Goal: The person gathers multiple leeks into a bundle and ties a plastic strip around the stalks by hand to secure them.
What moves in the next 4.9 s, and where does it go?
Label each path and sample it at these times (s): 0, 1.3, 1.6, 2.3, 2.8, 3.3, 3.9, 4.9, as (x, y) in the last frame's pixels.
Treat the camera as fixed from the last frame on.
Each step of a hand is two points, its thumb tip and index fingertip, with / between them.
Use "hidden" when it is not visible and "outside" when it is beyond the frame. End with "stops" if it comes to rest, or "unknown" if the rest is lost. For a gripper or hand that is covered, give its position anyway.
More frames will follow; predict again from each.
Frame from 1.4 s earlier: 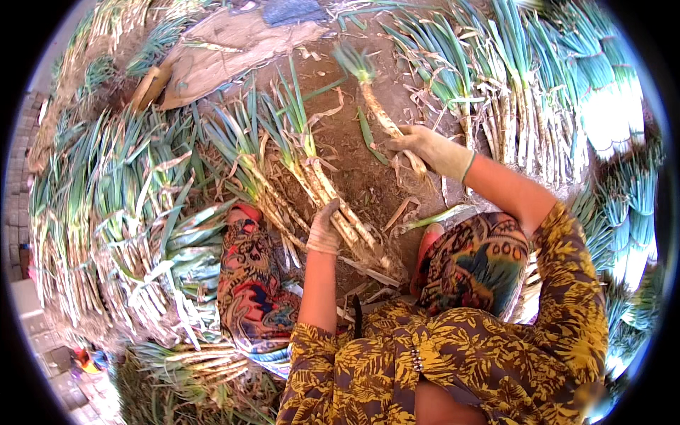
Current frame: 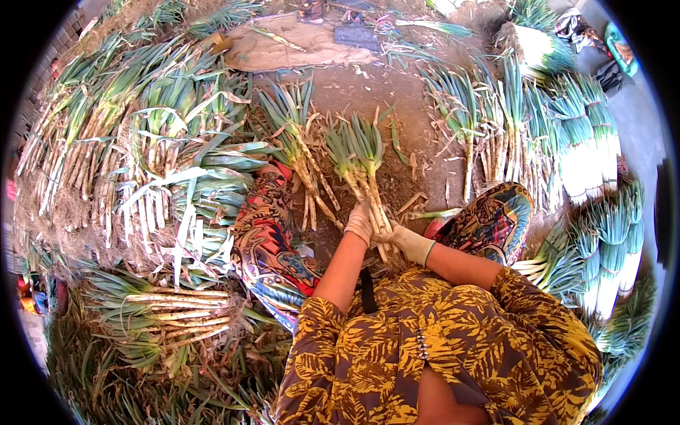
bunch of several leeks: (367, 181) (368, 160) (362, 163) (284, 147) (103, 348) (167, 316) (169, 316) (163, 313)
left hand: (368, 195)/(377, 201) (373, 198)/(361, 202) (361, 190)/(355, 199) (338, 200)/(336, 174) (137, 320)/(132, 306) (183, 327)/(189, 324) (189, 339)/(191, 349) (180, 323)/(164, 342)
right hand: (376, 236)/(381, 227) (383, 205)/(379, 198) (380, 222)/(377, 206) (357, 256)/(346, 221) (308, 256)/(285, 208) (368, 221)/(361, 200) (371, 236)/(363, 219) (357, 219)/(357, 206)

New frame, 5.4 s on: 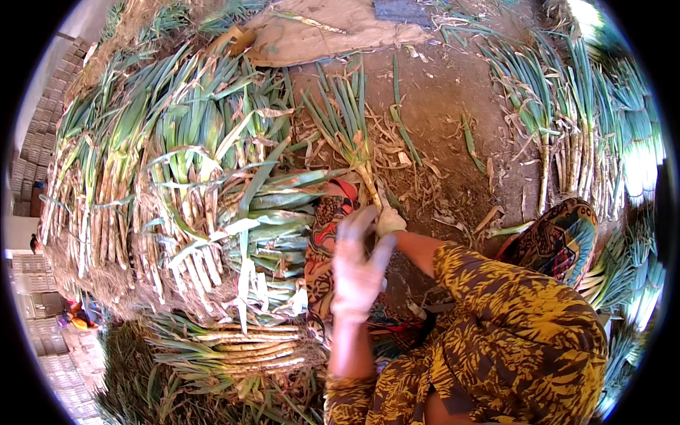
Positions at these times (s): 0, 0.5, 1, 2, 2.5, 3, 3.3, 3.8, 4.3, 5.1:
small bunch of two leeks: (361, 165) (455, 115) (511, 189) (438, 134) (453, 181) (162, 335) (214, 316) (217, 295) (217, 303) (212, 337)
left hand: (411, 234)/(400, 205) (431, 220)/(422, 202) (406, 202)/(396, 186) (427, 200)/(418, 184) (468, 214)/(463, 188) (204, 344)/(195, 319) (231, 312)/(228, 310) (239, 297)/(217, 306) (250, 284)/(248, 283) (256, 296)/(246, 301)
right hand: (390, 212)/(404, 193) (462, 178)/(464, 160) (483, 246)/(484, 242) (436, 200)/(435, 178) (462, 271)/(458, 249) (412, 330)/(397, 304) (423, 320)/(411, 305) (453, 297)/(446, 283) (455, 296)/(450, 281) (463, 300)/(461, 282)

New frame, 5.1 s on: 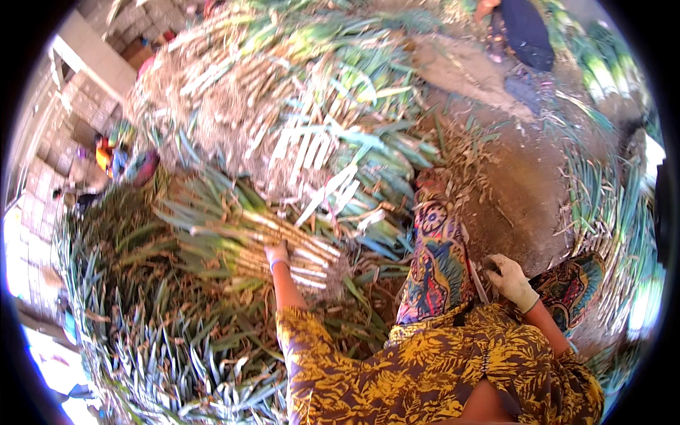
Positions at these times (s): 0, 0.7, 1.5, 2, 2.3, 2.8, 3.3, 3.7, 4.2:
thick leek with brownish stalk: hidden hidden (330, 68) (392, 94) (427, 120) (503, 144) (504, 148) (496, 143) (498, 140)
slender leek with pale stalk: hidden hidden hidden hidden hidden (329, 44) (397, 59) (419, 101) (422, 101)
left hand: (287, 238)/(271, 241) (302, 156)/(287, 138) (334, 76)/(319, 83) (435, 175)/(422, 167) (425, 143)/(423, 140) (316, 49)/(318, 53) (414, 102)/(413, 108) (446, 140)/(449, 140) (448, 129)/(444, 129)
right hand: (488, 273)/(488, 259) (544, 224)/(544, 211) (539, 192)/(534, 186) (495, 172)/(483, 176) (475, 166)/(469, 169) (514, 172)/(510, 178) (512, 175)/(508, 182) (509, 168)/(503, 175) (515, 169)/(508, 178)

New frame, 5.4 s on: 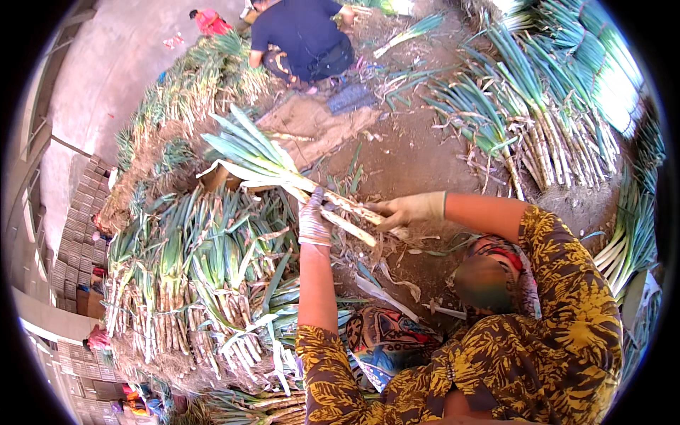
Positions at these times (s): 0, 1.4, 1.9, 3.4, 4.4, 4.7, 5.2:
thick leek with brownish stalk: (313, 189) (321, 166) (188, 406) hidden hidden hidden hidden
slender leek with pale stalk: (297, 193) (317, 169) (187, 408) hidden hidden hidden hidden
large tied bundle of leeks: (223, 303) (223, 303) (223, 303) (232, 303) (250, 280) (283, 272) (312, 270)
left hand: (318, 188)/(313, 187) (380, 187)/(374, 176) (235, 398)/(218, 395) (231, 345)/(220, 337) (288, 297)/(283, 300) (352, 275)/(338, 270) (311, 309)/(317, 303)
right hand: (388, 225)/(375, 215) (403, 209)/(390, 194) (399, 240)/(389, 228) (420, 229)/(418, 222) (420, 218)/(417, 213) (331, 256)/(334, 254) (381, 276)/(379, 276)

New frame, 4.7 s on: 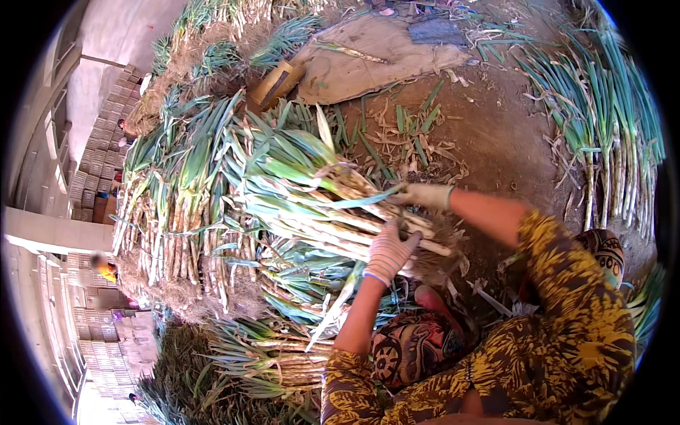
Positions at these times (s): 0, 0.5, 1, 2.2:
large tied bundle of leeks: (335, 207) (365, 206) (383, 193) (437, 168)
left hand: (418, 234)/(402, 222) (352, 253)/(359, 246) (374, 226)/(383, 214) (461, 226)/(458, 217)
right hand: (397, 203)/(397, 198) (436, 236)/(432, 234) (451, 217)/(447, 216) (456, 188)/(467, 158)

